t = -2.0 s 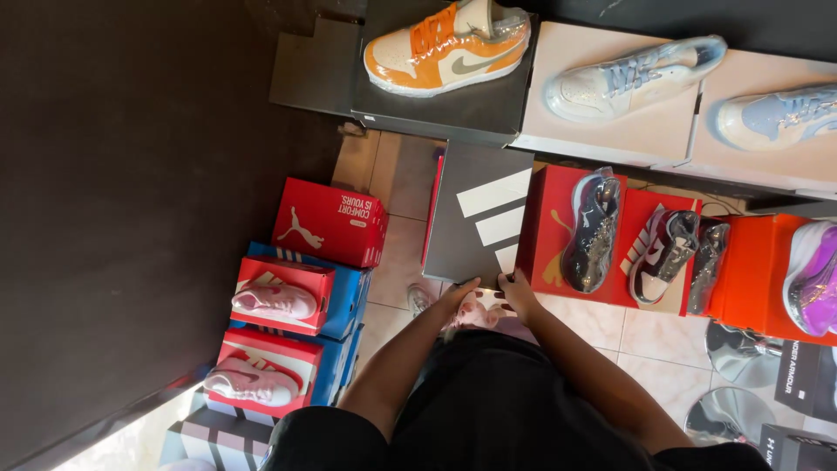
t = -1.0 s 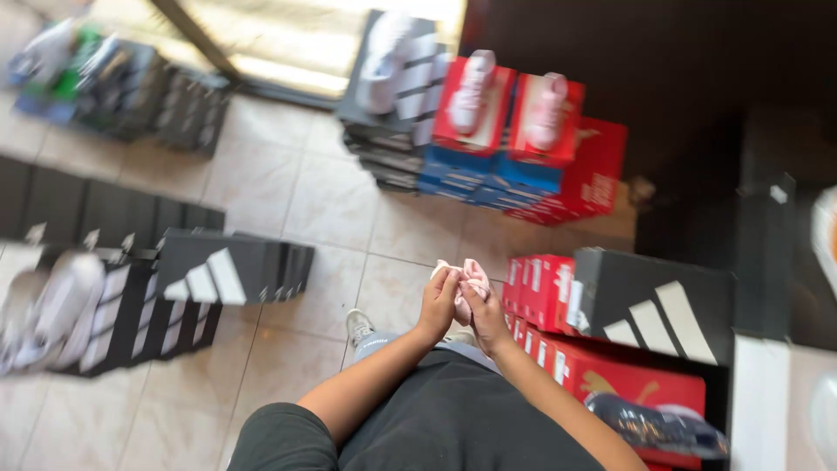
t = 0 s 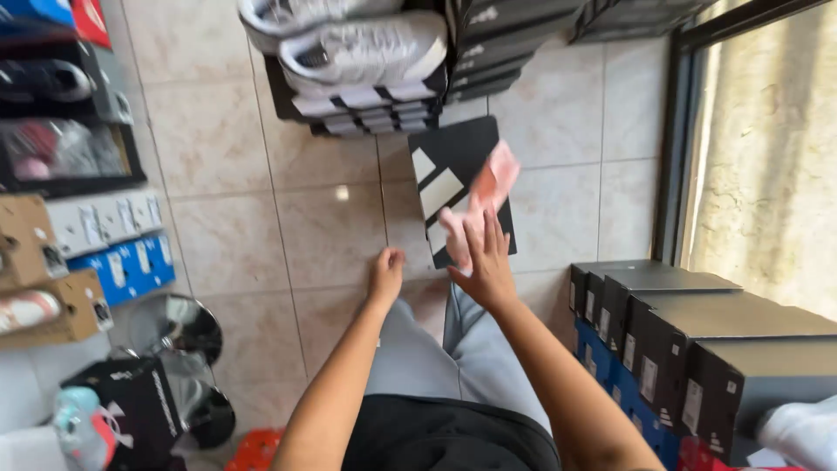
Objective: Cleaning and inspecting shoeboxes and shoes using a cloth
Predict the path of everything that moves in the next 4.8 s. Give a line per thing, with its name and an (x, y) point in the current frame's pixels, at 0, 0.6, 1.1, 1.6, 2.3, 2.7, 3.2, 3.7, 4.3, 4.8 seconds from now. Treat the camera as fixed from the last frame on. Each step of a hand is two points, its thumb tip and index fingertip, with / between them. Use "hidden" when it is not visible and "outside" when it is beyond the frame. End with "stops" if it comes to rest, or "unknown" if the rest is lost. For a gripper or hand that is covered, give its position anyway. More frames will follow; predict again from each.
pink cloth: (480, 203) (457, 193) (424, 165) (420, 168) (457, 146) (486, 177) (472, 211) (471, 234) (472, 237) (418, 277)
left hand: (400, 260)/(402, 258) (425, 162)/(409, 158) (430, 175)/(409, 164) (431, 163)/(409, 157) (416, 162)/(407, 150) (417, 162)/(407, 151) (425, 162)/(406, 153) (433, 159)/(406, 153) stops
right hand: (448, 270)/(466, 225) (452, 216)/(453, 184) (411, 145)/(427, 151) (409, 144)/(420, 147) (445, 184)/(449, 150) (478, 204)/(479, 176) (474, 202)/(501, 179) (474, 226)/(493, 217) (484, 225)/(499, 217) (414, 274)/(416, 272)

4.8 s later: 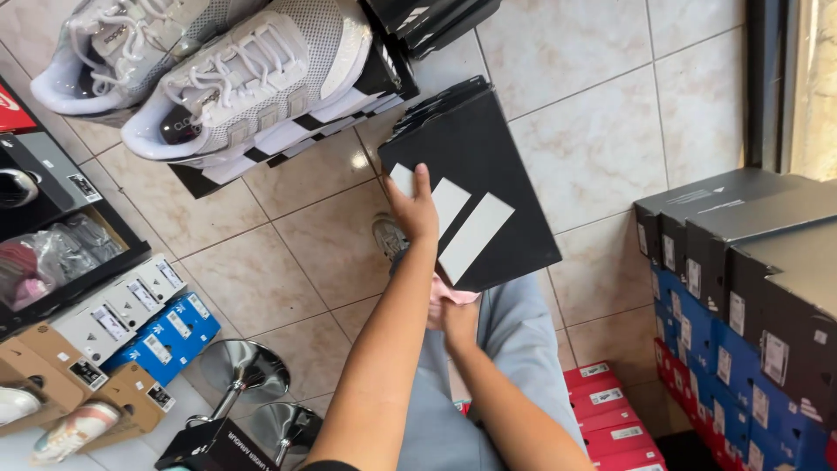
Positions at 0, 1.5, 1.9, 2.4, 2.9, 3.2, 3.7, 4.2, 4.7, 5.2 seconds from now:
pink cloth: (447, 296) (439, 282) (531, 167) (546, 122) (593, 207) (556, 101) (544, 89) (451, 259) (327, 157) (397, 209)
black Adidas shoebox: (471, 194) (461, 208) (494, 190) (519, 182) (522, 181) (525, 180) (522, 168) (497, 173) (459, 174) (498, 193)
left hand: (419, 169)/(386, 169) (440, 277)/(432, 264) (541, 182)/(534, 157) (602, 162)/(607, 129) (629, 248)/(643, 227) (626, 138)/(630, 101) (608, 128)/(614, 87) (457, 271)/(461, 257) (410, 158)/(400, 115) (427, 178)/(403, 159)
right hand: (441, 295)/(444, 288) (474, 212)/(522, 155) (595, 327)/(605, 204) (668, 255)/(663, 171) (661, 255)/(662, 169) (669, 251)/(664, 166) (663, 255)/(661, 168) (566, 303)/(599, 214) (429, 269)/(418, 229) (565, 231)/(578, 220)

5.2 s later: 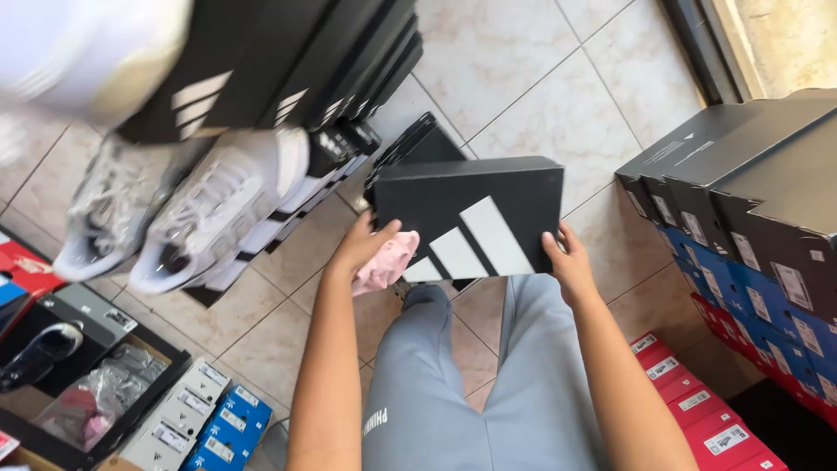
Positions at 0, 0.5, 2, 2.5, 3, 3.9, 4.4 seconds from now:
pink cloth: (387, 262) (516, 238) (595, 172) (559, 194) (597, 150) (450, 158) (400, 144)
black Adidas shoebox: (468, 222) (619, 137) (660, 113) (660, 104) stops
left hand: (403, 228)/(381, 216) (515, 194)/(502, 198) (591, 151)/(588, 154) (552, 169)/(552, 170) (583, 131)/(586, 135) (443, 227)/(435, 225) (440, 229)/(436, 229)
right hand: (545, 233)/(557, 218) (653, 135)/(644, 131) (641, 129)/(677, 116) (617, 150)/(589, 166) (602, 136)/(600, 144) (423, 200)/(418, 178) (383, 154)/(399, 155)

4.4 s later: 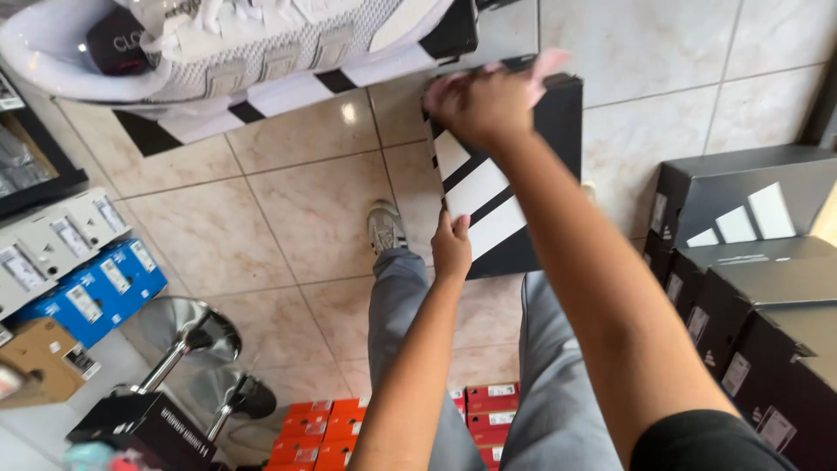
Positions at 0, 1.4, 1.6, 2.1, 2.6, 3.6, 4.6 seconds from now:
pink cloth: (490, 86) (516, 206) (584, 154) (604, 204) (591, 190) (455, 273) (454, 190)
left hand: (465, 218)/(458, 214) (456, 209)/(437, 176) (456, 208)/(437, 181) (460, 205)/(437, 184) (470, 203)/(443, 180) (463, 205)/(440, 184) (441, 154)/(448, 144)
right hand: (460, 85)/(478, 100) (494, 237)/(478, 223) (548, 182)/(562, 155) (590, 198)/(595, 162) (567, 200)/(591, 147) (479, 269)/(470, 259) (517, 216)/(591, 173)

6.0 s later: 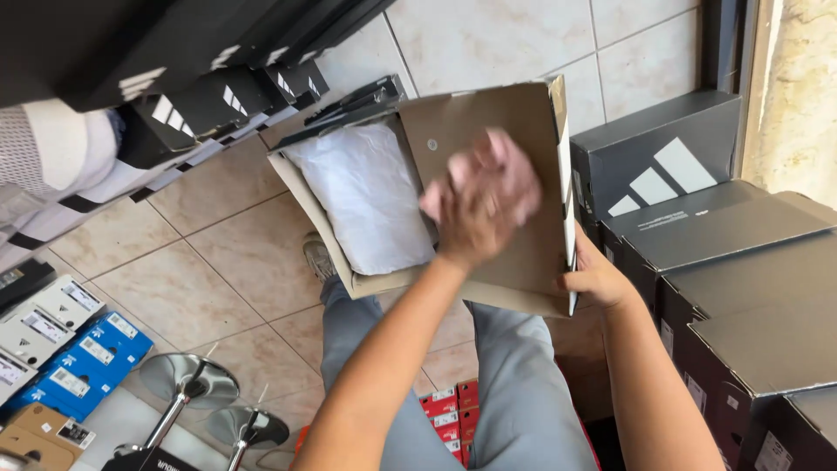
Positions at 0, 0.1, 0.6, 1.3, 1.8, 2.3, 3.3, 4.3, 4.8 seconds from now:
pink cloth: (487, 181) (484, 122) (490, 124) (485, 119) (355, 263) (224, 238) (451, 283) (617, 236) (504, 234)
black Adidas shoebox: (432, 196) (434, 193) (436, 190) (437, 182) (413, 195) (365, 195) (504, 217) (670, 177) (659, 170)
left hand: (518, 201)/(521, 179) (521, 155)/(529, 128) (531, 158)/(536, 130) (523, 140)/(528, 121) (361, 270)/(362, 271) (268, 213)/(243, 173) (447, 249)/(433, 261) (626, 212)/(599, 208) (491, 219)/(499, 212)
right hand: (554, 292)/(550, 214) (556, 288)/(551, 211) (575, 279)/(557, 207) (568, 273)/(560, 192) (491, 317)/(489, 227) (352, 276)/(325, 239) (582, 198)/(599, 174) (764, 158)/(808, 135) (516, 237)/(523, 202)

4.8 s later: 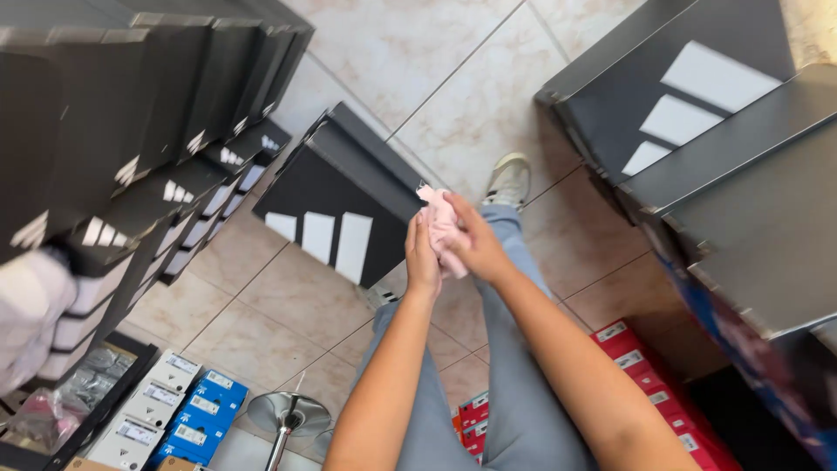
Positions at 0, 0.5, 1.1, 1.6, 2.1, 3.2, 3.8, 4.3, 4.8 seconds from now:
pink cloth: (442, 229) (356, 219) (278, 198) (300, 170) (284, 178) (319, 166) (394, 255) (380, 292) (312, 278)
left hand: (424, 219)/(437, 208) (320, 241)/(293, 227) (306, 234)/(279, 227) (299, 241)/(272, 233) (299, 242)/(276, 233) (305, 237)/(276, 232) (312, 232)/(294, 219) (311, 233)/(292, 221) (329, 299)/(304, 270)
right hand: (447, 230)/(451, 192) (350, 256)/(344, 229) (290, 226)/(267, 208) (264, 175)/(278, 160) (290, 204)/(270, 187) (306, 169)/(313, 145) (398, 246)/(401, 244) (366, 279)/(378, 276) (327, 304)/(331, 301)

